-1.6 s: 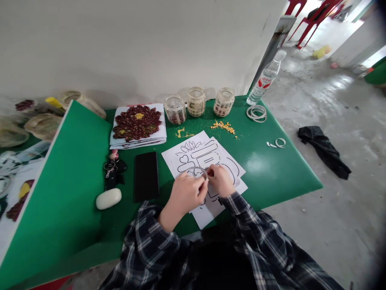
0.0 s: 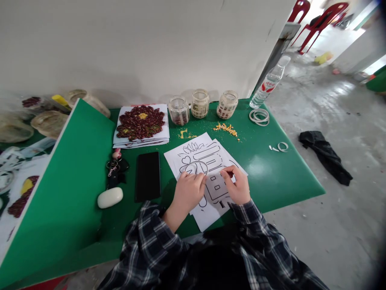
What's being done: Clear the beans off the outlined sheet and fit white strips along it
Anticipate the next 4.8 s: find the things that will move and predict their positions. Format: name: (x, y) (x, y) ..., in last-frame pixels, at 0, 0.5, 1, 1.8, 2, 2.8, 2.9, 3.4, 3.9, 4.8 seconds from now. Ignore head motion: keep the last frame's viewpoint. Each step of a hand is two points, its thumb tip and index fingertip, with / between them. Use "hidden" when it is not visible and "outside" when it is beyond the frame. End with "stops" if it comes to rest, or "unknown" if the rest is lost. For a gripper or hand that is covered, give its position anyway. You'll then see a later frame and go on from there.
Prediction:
thin white tape ring: (196, 170) (202, 174) (195, 168) (189, 158) (182, 155) (172, 156) (170, 153) stops
left hand: (206, 178)/(204, 183) (210, 179)/(209, 184) (200, 170)/(200, 182) (195, 163)/(195, 164) (187, 158)/(186, 160) (182, 165)/(188, 162) (182, 166)/(188, 162) (175, 164)/(180, 156) (178, 168)/(182, 157) (185, 171)/(185, 158)
right hand: (223, 171)/(222, 174) (222, 175)/(222, 177) (243, 185)/(239, 186) (227, 170)/(228, 174) (230, 169)/(230, 173) (228, 177)/(228, 179) (216, 175)/(217, 177) (189, 154)/(189, 157) stops

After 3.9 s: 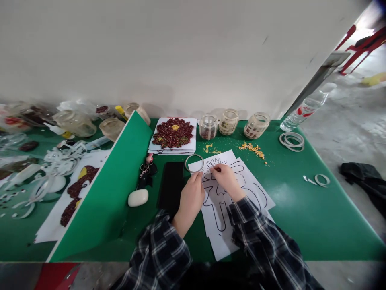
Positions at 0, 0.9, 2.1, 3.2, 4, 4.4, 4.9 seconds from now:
left hand: (200, 183)/(205, 172) (206, 187)/(208, 173) (210, 184)/(210, 179) (209, 182)/(209, 169) (214, 180)/(215, 173) (216, 180)/(217, 176) (204, 177)/(208, 163)
right hand: (212, 169)/(212, 172) (213, 170)/(212, 172) (221, 170)/(222, 171) (214, 170)/(213, 173) (216, 173)/(211, 173) (218, 173)/(215, 173) (223, 165)/(222, 167)

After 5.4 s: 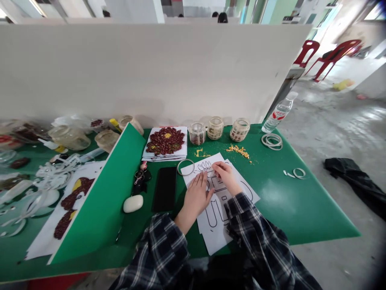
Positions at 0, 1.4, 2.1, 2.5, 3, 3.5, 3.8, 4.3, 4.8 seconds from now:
left hand: (213, 188)/(207, 173) (192, 177)/(194, 173) (194, 181)/(198, 175) (195, 181)/(198, 176) (196, 182)/(199, 176) (195, 189)/(204, 181) (196, 195)/(205, 186) stops
right hand: (213, 165)/(213, 168) (234, 194)/(232, 196) (200, 197)/(197, 201) (199, 199)/(198, 201) (200, 201)/(200, 203) (201, 201)/(201, 205) (201, 200)/(201, 203) (200, 201)/(201, 205) (200, 200)/(207, 206)

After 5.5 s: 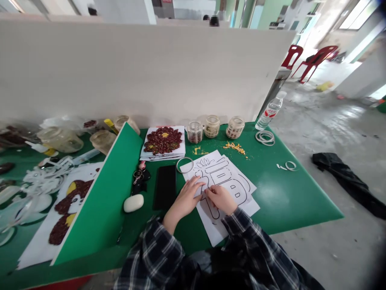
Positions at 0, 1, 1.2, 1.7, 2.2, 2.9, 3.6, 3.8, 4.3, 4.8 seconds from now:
thin white tape ring: (185, 165) (190, 163) (223, 177) (264, 161) (278, 155) (278, 156) (278, 156) (278, 156) hidden hidden
thick white tape roll: (265, 136) (265, 136) (265, 136) (265, 136) (265, 136) (264, 139) (275, 152) (279, 156) (275, 157) (275, 156)
left hand: (201, 195)/(207, 185) (194, 168)/(193, 170) (220, 180)/(219, 183) (226, 190)/(228, 181) (229, 193)/(233, 197) (229, 197)/(233, 202) (229, 200)/(233, 205) stops
right hand: (207, 190)/(211, 198) (244, 203)/(240, 192) (249, 200)/(242, 182) (261, 171)/(261, 173) (273, 149)/(271, 150) (268, 144)/(270, 147) unknown

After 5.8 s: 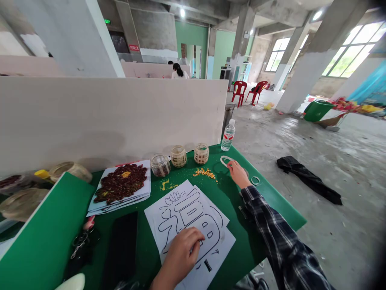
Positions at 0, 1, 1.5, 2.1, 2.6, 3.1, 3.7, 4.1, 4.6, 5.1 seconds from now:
white tape roll: (228, 162) (202, 237) (204, 227) (197, 226) (197, 224) (196, 224) (194, 224) (174, 221) (174, 226) (173, 227)
left hand: (198, 239)/(205, 241) (198, 238)/(203, 248) (199, 242)/(210, 240) (206, 246)/(210, 248) (206, 244)/(210, 248) (206, 242)/(212, 234) (202, 237)/(204, 229) (185, 231)/(185, 229) (187, 235)/(186, 239) (186, 234)/(183, 242)
right hand: (229, 166)/(227, 166) (206, 239)/(200, 225) (213, 228)/(208, 214) (208, 235)/(208, 230) (210, 235)/(211, 232) (210, 235)/(207, 224) (217, 230)/(215, 233) (211, 216)/(211, 219) (206, 216)/(206, 219) (204, 220)/(204, 223)

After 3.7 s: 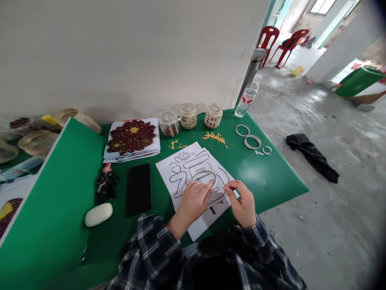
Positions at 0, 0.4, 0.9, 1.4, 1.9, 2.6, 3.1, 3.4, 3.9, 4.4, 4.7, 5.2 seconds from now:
white tape roll: (204, 180) (185, 175) (185, 180) (183, 181) (184, 180) (184, 181) (184, 181) (184, 181) (189, 183) (198, 189) (184, 178) (193, 178)
left hand: (212, 191)/(214, 185) (196, 185)/(195, 184) (197, 188)/(195, 192) (196, 187)/(193, 193) (197, 188)/(193, 196) (197, 189)/(193, 197) (196, 188)/(193, 197) (196, 188)/(193, 196) (200, 189)/(197, 198) (208, 193)/(204, 202) (192, 185)/(191, 194) (196, 186)/(198, 189)
right hand: (227, 188)/(225, 190) (222, 176)/(220, 178) (215, 176)/(214, 179) (212, 179)/(212, 181) (211, 179)/(211, 182) (210, 180)/(213, 181) (211, 179)/(211, 180) (207, 182)/(211, 184) (205, 181)/(211, 185) (207, 181)/(211, 185) (207, 179)/(211, 183) (206, 179)/(204, 178)

